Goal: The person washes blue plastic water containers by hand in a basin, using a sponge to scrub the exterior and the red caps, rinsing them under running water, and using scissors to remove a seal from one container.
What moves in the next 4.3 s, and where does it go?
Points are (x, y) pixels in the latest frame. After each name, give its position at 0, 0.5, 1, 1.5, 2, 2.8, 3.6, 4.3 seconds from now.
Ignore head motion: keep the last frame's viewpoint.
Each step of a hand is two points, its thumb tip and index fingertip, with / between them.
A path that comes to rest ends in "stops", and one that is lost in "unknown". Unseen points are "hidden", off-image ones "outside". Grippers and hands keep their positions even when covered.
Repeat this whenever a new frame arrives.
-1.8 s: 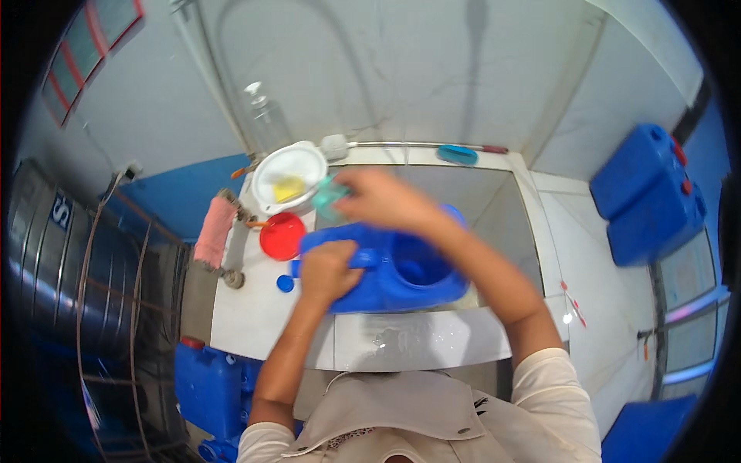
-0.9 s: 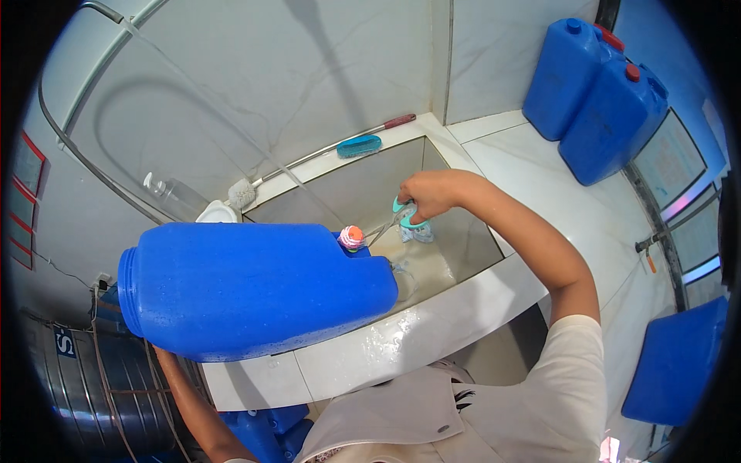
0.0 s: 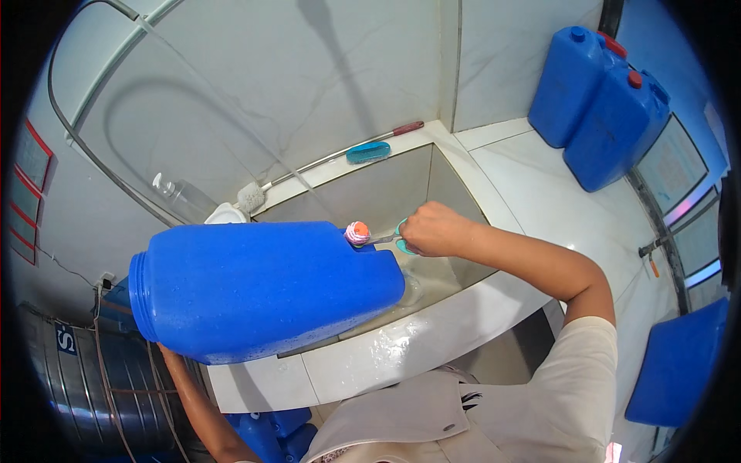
blue plastic water container with orange spigot: (264, 289) (267, 292) (277, 286) (282, 292) (260, 293) (304, 271) (343, 250) (348, 251)
teal-handled scissors: (394, 237) (395, 243) (378, 210) (374, 197) (478, 183) (486, 191) stops
left hand: (173, 313)/(172, 316) (172, 311)/(171, 315) (178, 309)/(177, 312) (184, 317)/(182, 308) (174, 336)/(169, 328) (259, 301)/(255, 298) (320, 238)/(307, 232) (319, 225)/(316, 238)
right hand: (416, 242)/(422, 238) (415, 249)/(421, 234) (389, 223)/(389, 209) (371, 210)/(378, 210) (474, 186)/(481, 180) (301, 182)/(303, 186) (300, 177)/(298, 183) (316, 204)/(305, 198)

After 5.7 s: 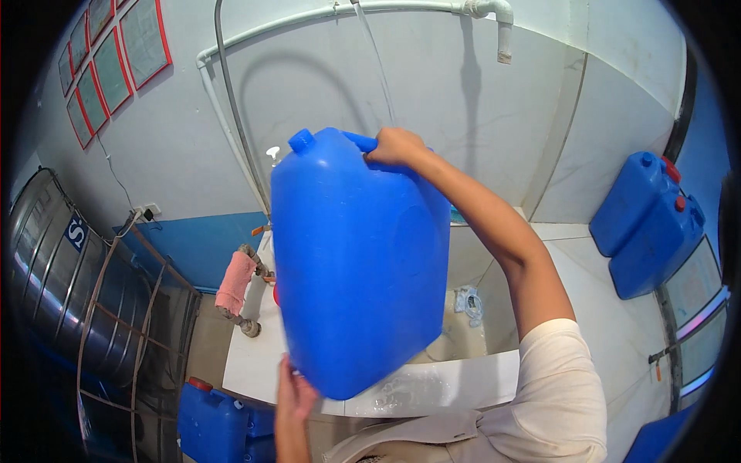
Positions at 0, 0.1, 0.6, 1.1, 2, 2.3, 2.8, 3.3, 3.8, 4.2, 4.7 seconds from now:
blue plastic water container with orange spigot: (359, 266) (337, 251) (320, 239) (332, 231) (455, 240) (465, 212) (429, 294) (406, 296) (427, 279) (415, 294) (384, 238)
left hand: (273, 352)/(293, 346) (246, 345)/(269, 337) (234, 339)/(254, 336) (253, 338)/(265, 333) (514, 177)/(494, 147) (484, 133)/(468, 124) (418, 274)/(405, 265) (384, 278)/(373, 277) (417, 250)/(408, 237) (408, 266)/(399, 275) (336, 308)/(348, 313)
right hand: (363, 157)/(381, 147) (360, 147)/(380, 140) (355, 139)/(375, 136) (359, 142)/(378, 137) (461, 275)/(453, 265) (493, 263)/(486, 252) (420, 264)/(421, 236) (406, 217)/(402, 222) (402, 207)/(397, 211) (411, 264)/(397, 245) (373, 174)/(376, 142)

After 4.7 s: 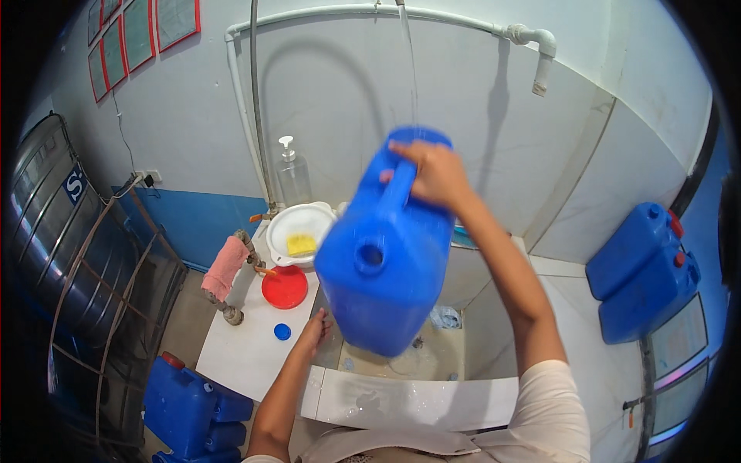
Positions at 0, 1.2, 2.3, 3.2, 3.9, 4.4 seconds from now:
blue plastic water container with orange spigot: (388, 249) (352, 268) (420, 264) (490, 262) (482, 261) (470, 263)
orange valve handle: (267, 272) hidden hidden hidden (256, 256) (258, 259)
left hand: (324, 309)/(336, 316) (247, 339)/(269, 341) (311, 259)/(306, 230) (251, 245)/(252, 241) (266, 257)/(258, 251) (266, 259)/(257, 249)
right hand: (389, 182)/(397, 149) (398, 157)/(414, 157) (490, 256)/(483, 250) (463, 304)/(452, 292) stops

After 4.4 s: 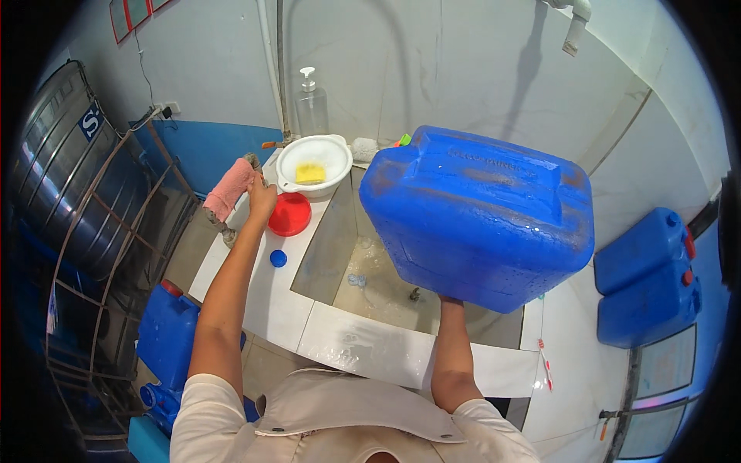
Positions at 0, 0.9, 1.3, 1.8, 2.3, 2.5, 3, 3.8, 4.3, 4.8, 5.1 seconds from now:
blue plastic water container with orange spigot: (477, 218) (470, 218) (478, 220) (485, 221) (469, 186) (491, 195) (474, 225) (452, 279) (461, 276) (446, 272) (444, 277)
small blue screw cap: (278, 258) (278, 258) (278, 258) (278, 258) (278, 258) hidden hidden hidden (403, 216) (389, 243) (386, 245)
left hand: (270, 187)/(262, 176) (269, 186)/(256, 173) (271, 186)/(256, 173) (281, 207)/(277, 191) (315, 176)/(316, 162) (289, 163)/(298, 155) (289, 263)/(287, 249) (417, 192)/(417, 189) (410, 209)/(412, 212) (398, 230)/(377, 250) (392, 230)/(375, 254)
right hand: (469, 260)/(456, 244) (464, 262)/(453, 246) (468, 263)/(456, 248) (467, 265)/(455, 247) (466, 249)/(454, 233) (470, 252)/(460, 239) (507, 276)/(511, 267) (466, 281)/(474, 256) (466, 270)/(472, 250) (438, 262)/(441, 243) (436, 265)/(438, 247)

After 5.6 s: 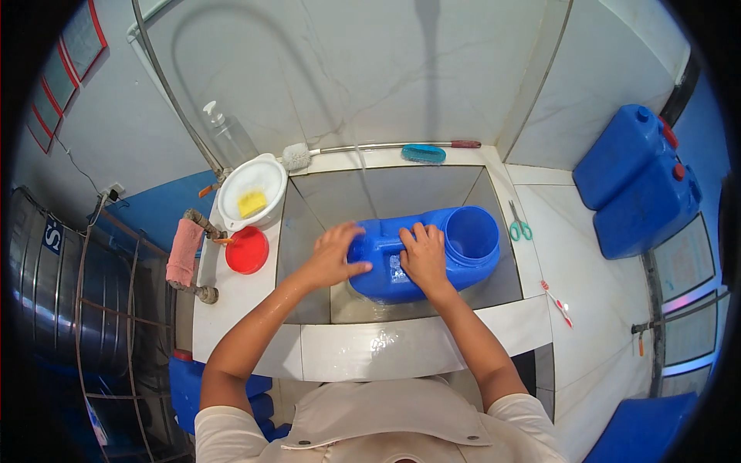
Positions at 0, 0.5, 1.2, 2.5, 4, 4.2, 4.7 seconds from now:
blue plastic water container with orange spigot: (419, 257) (428, 264) (430, 278) (430, 278) (385, 263) (395, 256) (407, 259)
large red container lid: (247, 250) (247, 250) (296, 223) (358, 164) (417, 179) (452, 173) (456, 217)
small blue screw cap: (357, 247) (378, 262) (412, 282) (412, 282) (311, 269) (318, 258) (342, 246)
left hand: (359, 247)/(349, 236) (377, 273)/(377, 252) (312, 233)/(310, 228) (365, 216)/(368, 208) (365, 265)/(357, 258) (372, 247)/(365, 239) (403, 242)/(397, 231)
right hand: (406, 250)/(403, 234) (428, 260)/(426, 245) (367, 153)/(366, 159) (372, 190)/(360, 185) (423, 154)/(424, 154) (470, 161)/(463, 162) (431, 233)/(427, 198)

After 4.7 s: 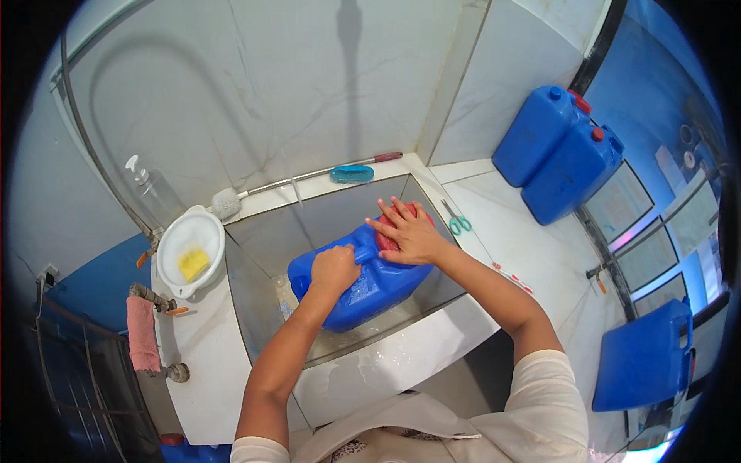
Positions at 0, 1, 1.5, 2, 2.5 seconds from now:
blue plastic water container with orange spigot: (361, 280) (354, 257) (455, 145) (487, 138) (487, 138)
teal-handled scissors: (456, 220) (456, 220) (512, 242) (503, 277) (488, 274)
large red container lid: (403, 229) (418, 209) (527, 86) (546, 90) (546, 90)
small blue screw cap: (299, 285) (290, 260) (435, 67) (489, 75) (489, 75)
left hand: (357, 265)/(348, 257) (354, 238)/(348, 224) (489, 84)/(484, 70) (495, 154)/(481, 126) (452, 202)/(435, 176)
right hand: (383, 250)/(371, 218) (422, 169)/(422, 153) (499, 259)/(494, 244) (499, 297)/(496, 281) (487, 296)/(484, 281)

